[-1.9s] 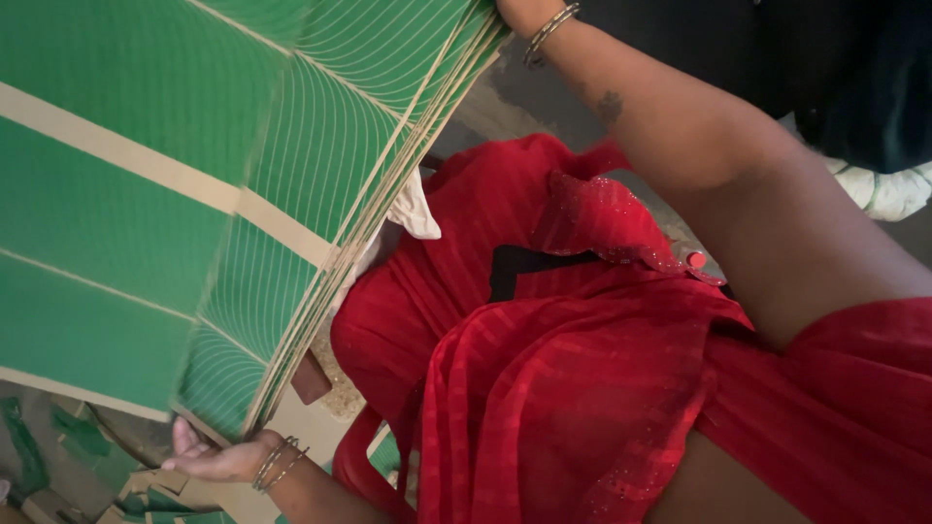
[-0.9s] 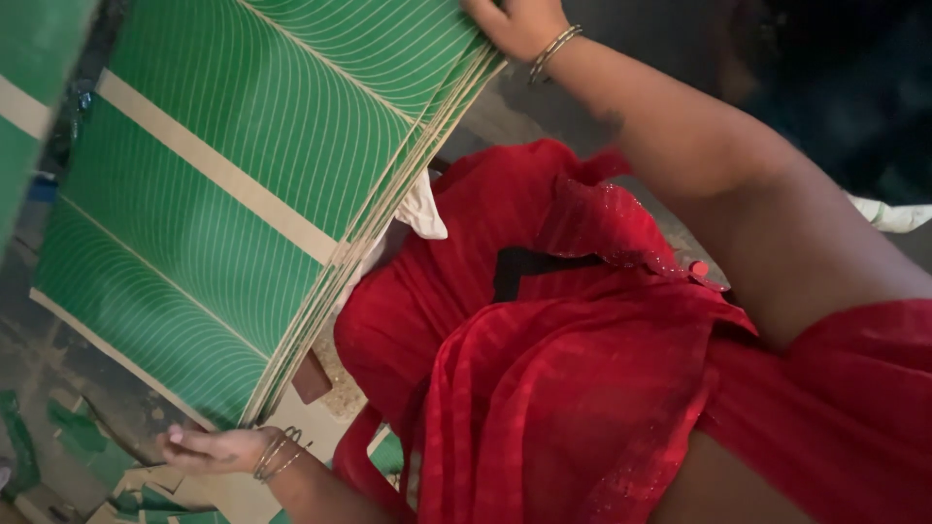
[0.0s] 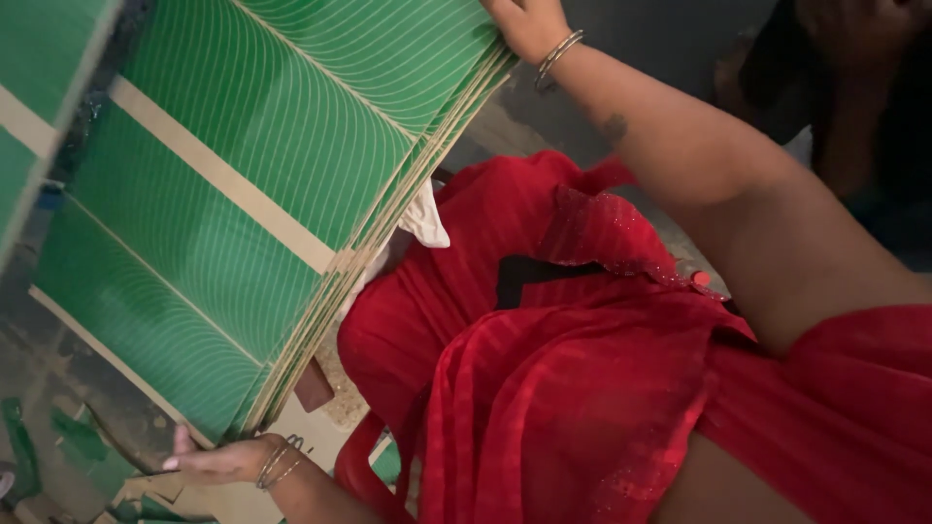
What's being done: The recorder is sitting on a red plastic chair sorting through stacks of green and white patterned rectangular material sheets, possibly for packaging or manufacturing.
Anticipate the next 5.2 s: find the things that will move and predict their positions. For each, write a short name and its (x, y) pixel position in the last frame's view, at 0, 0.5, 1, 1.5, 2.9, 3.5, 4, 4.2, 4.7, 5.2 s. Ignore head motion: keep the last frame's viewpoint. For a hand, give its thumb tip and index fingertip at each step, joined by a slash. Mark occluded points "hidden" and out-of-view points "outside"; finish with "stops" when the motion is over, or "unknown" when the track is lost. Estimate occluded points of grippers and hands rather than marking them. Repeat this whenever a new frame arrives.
thick stack of green leaf-patterned sheets: (240, 189) (318, 245) (291, 193) (284, 178) hidden hidden hidden hidden hidden hidden
stack of green leaf-patterned sheets: hidden hidden hidden hidden (410, 31) (370, 193) (361, 112) (374, 106) (403, 139) (399, 152)
glossy green leaf-patterned sheet: hidden hidden hidden hidden hidden hidden hidden (81, 45) outside outside
left hand: (165, 467)/(185, 426) (167, 486)/(153, 468) (187, 436)/(184, 418) (201, 416)/(189, 413) (239, 315)/(232, 308) (136, 377)/(139, 380) (270, 326)/(225, 307) (122, 322)/(56, 349) (22, 256)/outside outside
right hand: outside/(497, 5) (462, 1)/outside unknown

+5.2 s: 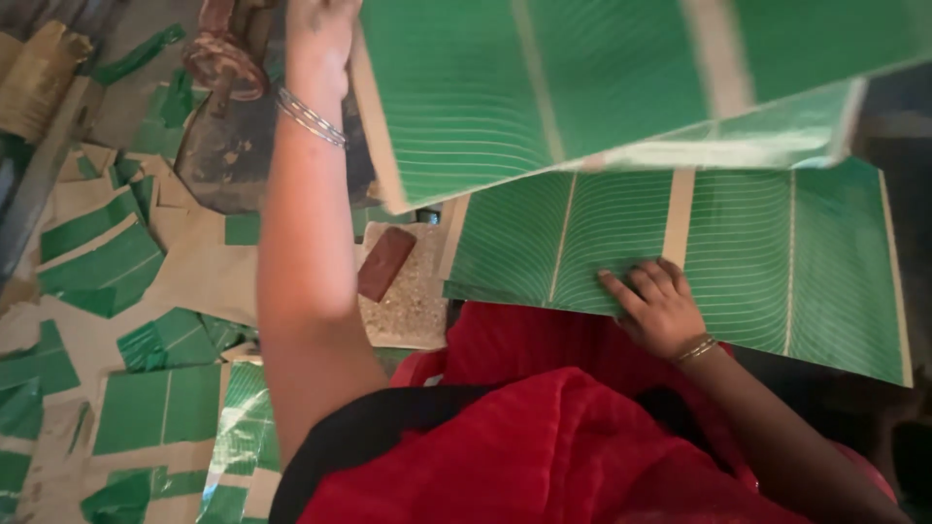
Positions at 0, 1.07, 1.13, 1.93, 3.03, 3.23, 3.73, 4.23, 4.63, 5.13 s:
stack of green leaf-patterned sheets: (677, 255) (597, 211) (591, 206) (583, 196) (603, 170) (600, 167) (600, 222) (595, 212) (584, 158) (595, 162)
left hand: outside (405, 202)/(385, 189) (392, 212)/(382, 209) (387, 230)/(379, 220) (433, 254)/(422, 204) (425, 222)/(397, 191) (380, 189)/(393, 196) (377, 208)/(380, 208) (372, 206)/(377, 196) (364, 204)/(377, 198)
right hand: (621, 314)/(603, 275) (739, 263)/(772, 242) (796, 253)/(831, 252) (808, 260)/(804, 253) (676, 272)/(690, 212) (744, 232)/(771, 216) (872, 212)/(823, 210) (867, 237)/(843, 247) (825, 226)/(820, 213) (892, 223)/(843, 223)

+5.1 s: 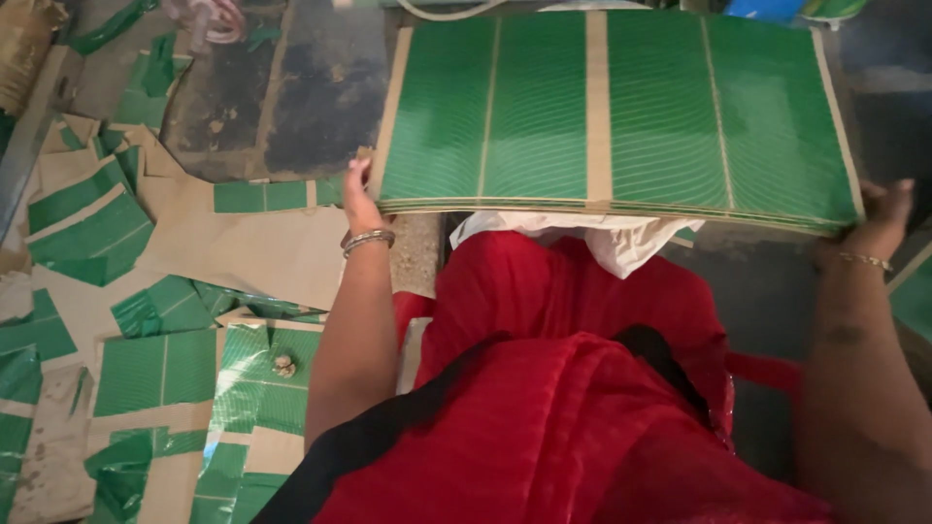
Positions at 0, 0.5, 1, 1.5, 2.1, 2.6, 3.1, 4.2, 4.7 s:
stack of green leaf-patterned sheets: (600, 116) (606, 188) (599, 110) (606, 178) (602, 143) (607, 105) (589, 151) (634, 139) (623, 164)
glossy green leaf-patterned sheet: hidden hidden hidden hidden hidden hidden hidden outside (742, 29)
left hand: (354, 162)/(368, 156) (343, 161)/(354, 140) (374, 177)/(367, 144) (356, 164)/(355, 151) (372, 174)/(371, 168) (367, 168)/(370, 165) (353, 160)/(357, 165) outside outside
right hand: (910, 184)/(858, 184) (903, 194)/(876, 175) (870, 180)/(856, 165) (920, 185)/(891, 176) (868, 186)/(859, 174) (879, 182)/(864, 169) (846, 183)/(840, 169) (897, 226)/(884, 218) (931, 204)/(897, 199)

